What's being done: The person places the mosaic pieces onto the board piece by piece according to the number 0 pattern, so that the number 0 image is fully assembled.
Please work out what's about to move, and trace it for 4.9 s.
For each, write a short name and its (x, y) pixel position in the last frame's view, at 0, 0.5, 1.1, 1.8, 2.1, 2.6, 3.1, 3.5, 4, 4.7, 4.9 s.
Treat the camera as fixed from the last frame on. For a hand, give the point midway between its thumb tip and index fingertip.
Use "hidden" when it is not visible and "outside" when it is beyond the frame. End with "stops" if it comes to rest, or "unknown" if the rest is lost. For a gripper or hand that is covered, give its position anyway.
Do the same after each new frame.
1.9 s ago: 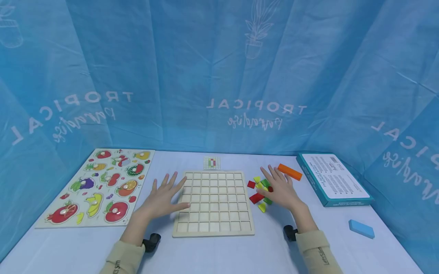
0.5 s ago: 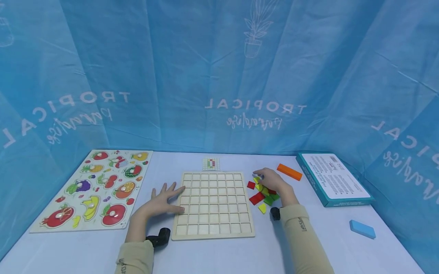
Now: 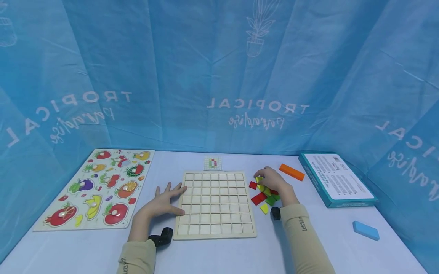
yellow square mosaic tile: (259, 180) (258, 180) (256, 177) (248, 180) (244, 179) (239, 177) (232, 177) (226, 177) (219, 178) (211, 181) (209, 182)
right hand: (250, 180) (251, 182) (249, 176) (244, 174) (240, 175) (235, 174) (228, 173) (222, 173) (214, 175) (207, 178) (205, 180)

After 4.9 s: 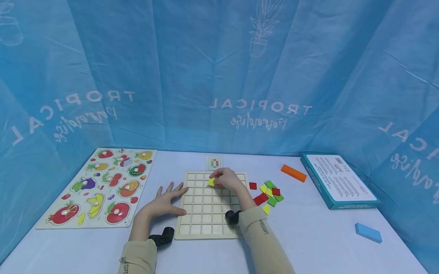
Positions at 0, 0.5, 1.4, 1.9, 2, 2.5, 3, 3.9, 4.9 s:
right hand: (207, 180) (206, 179) (205, 179) (206, 179) (208, 178) (215, 177) (224, 175) (238, 176) (250, 179)

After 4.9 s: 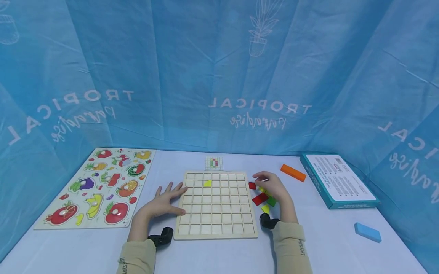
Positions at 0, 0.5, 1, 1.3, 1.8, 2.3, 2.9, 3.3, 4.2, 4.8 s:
yellow square mosaic tile: (262, 190) (262, 190) (262, 190) (263, 188) (263, 188) (261, 184) (253, 179) (249, 175) (236, 176) (226, 180)
right hand: (249, 179) (255, 184) (256, 186) (256, 186) (255, 185) (254, 180) (249, 176) (245, 172) (231, 175) (222, 179)

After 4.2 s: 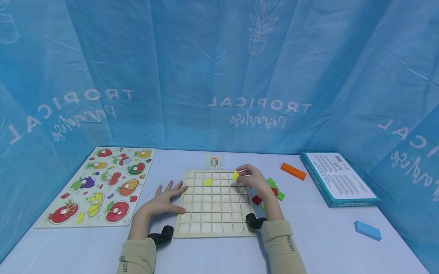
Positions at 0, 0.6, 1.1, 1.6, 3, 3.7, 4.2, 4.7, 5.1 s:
yellow square mosaic tile: (236, 175) (226, 179) stops
right hand: (231, 173) (222, 177) (221, 179) (221, 180) (232, 177) (244, 175) (249, 177) (248, 181) (248, 183)

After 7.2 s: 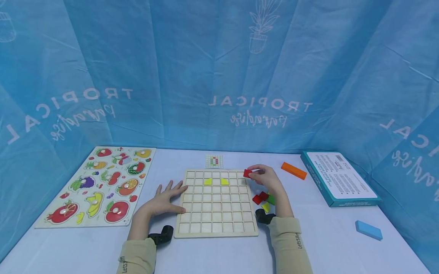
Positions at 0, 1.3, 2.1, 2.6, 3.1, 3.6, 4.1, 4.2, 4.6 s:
red square mosaic tile: (248, 174) (231, 173) (220, 176) (217, 179) stops
right hand: (244, 171) (227, 170) (216, 173) (214, 176) (214, 178) (215, 180) (215, 178) (215, 176) (218, 175)

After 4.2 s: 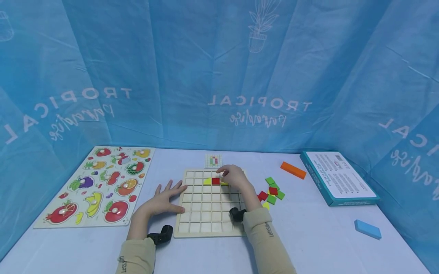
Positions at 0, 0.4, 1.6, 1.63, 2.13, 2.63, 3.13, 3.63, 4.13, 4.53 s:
red square mosaic tile: (273, 191) (273, 191) (273, 191) (273, 191) (273, 191) (273, 191) (273, 190) (274, 188) (268, 181) (261, 178)
right hand: (214, 176) (217, 174) (240, 174) (240, 174) (251, 177) (264, 184) (265, 188) (265, 187) (262, 180) (256, 176)

